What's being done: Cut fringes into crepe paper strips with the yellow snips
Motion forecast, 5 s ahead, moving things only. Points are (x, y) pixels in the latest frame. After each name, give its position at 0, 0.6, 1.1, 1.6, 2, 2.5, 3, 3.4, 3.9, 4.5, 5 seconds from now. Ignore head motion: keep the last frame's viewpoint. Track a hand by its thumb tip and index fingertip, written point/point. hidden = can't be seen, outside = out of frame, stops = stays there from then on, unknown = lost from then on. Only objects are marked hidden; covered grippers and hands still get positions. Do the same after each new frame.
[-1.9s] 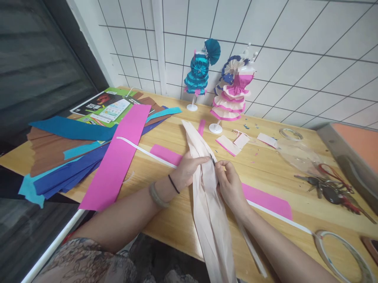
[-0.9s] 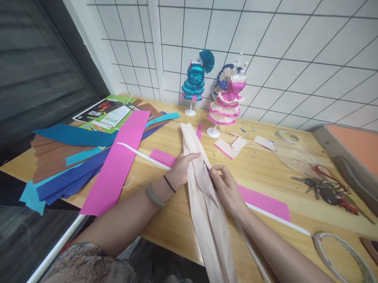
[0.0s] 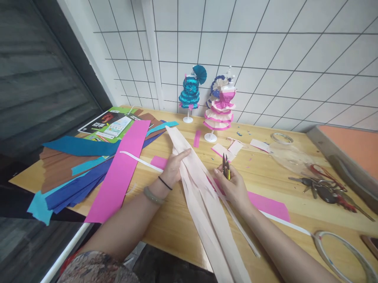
pale peach crepe paper strip: (204, 203) (212, 212) (209, 206) (210, 210) (208, 208) (204, 206) (204, 205) (207, 206) (210, 207) (208, 210) (209, 210)
yellow snips: (226, 167) (222, 170) (222, 172) (218, 173) (219, 173) (219, 173) (222, 170) (226, 168) (219, 172) (216, 167) (214, 166)
left hand: (192, 151)/(190, 148) (205, 160)/(206, 154) (189, 148)/(191, 144) (188, 146)/(195, 147) (196, 156)/(196, 154) (196, 156)/(193, 152) (191, 150)/(188, 149) (193, 153)/(190, 149) (190, 152)/(188, 149) (199, 155)/(195, 151) (204, 162)/(204, 167)
right hand: (215, 169)/(219, 172) (208, 175)/(217, 176) (210, 178)/(217, 177) (209, 179)/(214, 179) (208, 177)/(214, 179) (207, 176)/(208, 175) (210, 173)/(217, 175) (215, 171)/(219, 171) (223, 164)/(214, 172) (215, 171)/(214, 166) (215, 170)/(213, 168)

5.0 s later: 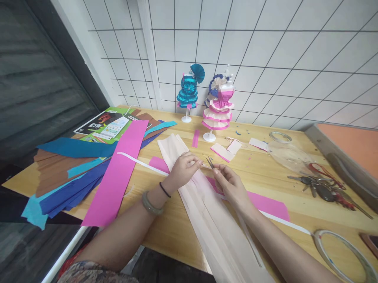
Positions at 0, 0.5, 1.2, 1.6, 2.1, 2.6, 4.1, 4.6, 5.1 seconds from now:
yellow snips: (213, 166) (224, 165) (237, 163) (224, 167) (225, 168) (221, 171) (209, 177) (209, 173) (209, 172)
left hand: (202, 162)/(203, 167) (207, 169)/(209, 169) (188, 149)/(186, 158) (171, 153)/(161, 142) (173, 145)/(170, 133) (181, 150)/(186, 150) (192, 152)/(189, 149) (199, 159)/(198, 154) (200, 160)/(199, 154)
right hand: (214, 170)/(212, 168) (217, 169)/(217, 169) (226, 166)/(229, 162) (221, 172)/(220, 170) (218, 172)/(218, 172) (213, 177)/(215, 177) (213, 174)/(211, 179) stops

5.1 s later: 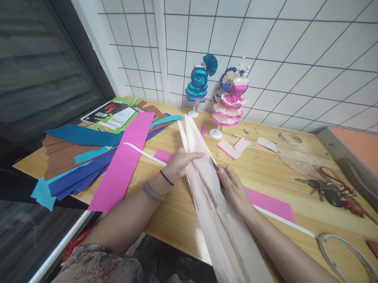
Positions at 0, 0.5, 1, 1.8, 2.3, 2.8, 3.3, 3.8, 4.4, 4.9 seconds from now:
left hand: (208, 155)/(206, 149) (207, 155)/(205, 148) (208, 155)/(205, 149) (206, 154)/(204, 149) (206, 154)/(205, 149) (206, 153)/(204, 147) (214, 159)/(212, 154) (211, 157)/(209, 152) (215, 160)/(211, 154) (214, 160)/(211, 153)

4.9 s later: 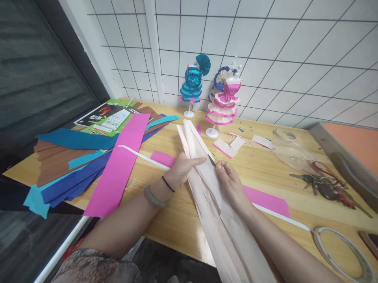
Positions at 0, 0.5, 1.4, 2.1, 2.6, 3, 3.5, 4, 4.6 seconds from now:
left hand: (210, 160)/(207, 153) (209, 160)/(207, 154) (200, 149)/(202, 150) (203, 155)/(200, 150) (204, 156)/(200, 151) (204, 156)/(201, 151) (203, 154)/(200, 150) (203, 155)/(201, 150) (207, 159)/(206, 154)
right hand: (218, 164)/(218, 171) (217, 165)/(219, 170) (216, 166)/(219, 170) (214, 168)/(215, 172) (214, 167)/(215, 172) (213, 166)/(215, 172) (213, 167)/(211, 164) (213, 168)/(212, 162) (214, 167)/(213, 161)

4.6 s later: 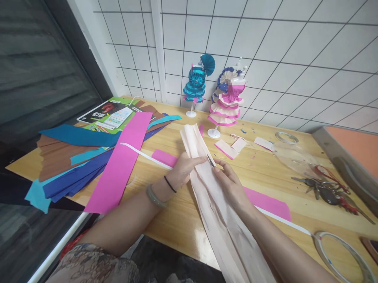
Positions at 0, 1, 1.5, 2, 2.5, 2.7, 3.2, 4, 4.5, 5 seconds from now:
pale peach crepe paper strip: (217, 211) (219, 211) (219, 210) (217, 210) (217, 210) (217, 212) (218, 209) (226, 218) (222, 214) (211, 215)
yellow snips: (211, 163) (212, 162) (212, 162) (211, 163) (210, 163) (210, 163) (212, 166) (233, 162) (228, 165) (219, 173)
left hand: (209, 159)/(208, 154) (211, 160)/(209, 155) (211, 160)/(209, 155) (206, 155)/(204, 149) (207, 156)/(204, 150) (209, 158)/(206, 153) (203, 153)/(200, 148) (216, 165)/(214, 158) (201, 151)/(200, 144) (186, 143)/(188, 132)
right hand: (216, 168)/(215, 162) (216, 168)/(217, 161) (216, 168)/(217, 162) (214, 169)/(216, 163) (214, 169)/(215, 163) (214, 168)/(215, 162) (214, 168)/(212, 164) (220, 168)/(225, 169) (215, 170)/(221, 172) (208, 179)/(211, 178)

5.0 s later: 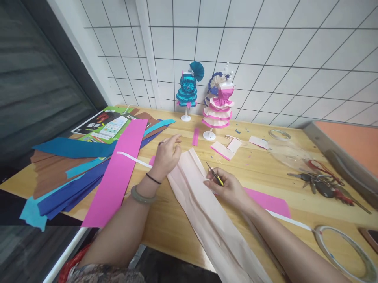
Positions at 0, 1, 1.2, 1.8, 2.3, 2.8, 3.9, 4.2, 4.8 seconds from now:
pale peach crepe paper strip: (211, 219) (209, 220) (209, 221) stops
yellow snips: (216, 175) (214, 168) (213, 168) (219, 199) (218, 199) (211, 194) (204, 181) stops
left hand: (182, 148)/(183, 136) (189, 151)/(186, 155) (188, 150)/(185, 154) stops
right hand: (206, 182)/(209, 181) (202, 177)/(209, 178) (200, 175)/(208, 176) (219, 193)/(226, 210) (214, 191)/(222, 208) (208, 184)/(210, 201) (205, 182)/(196, 182) stops

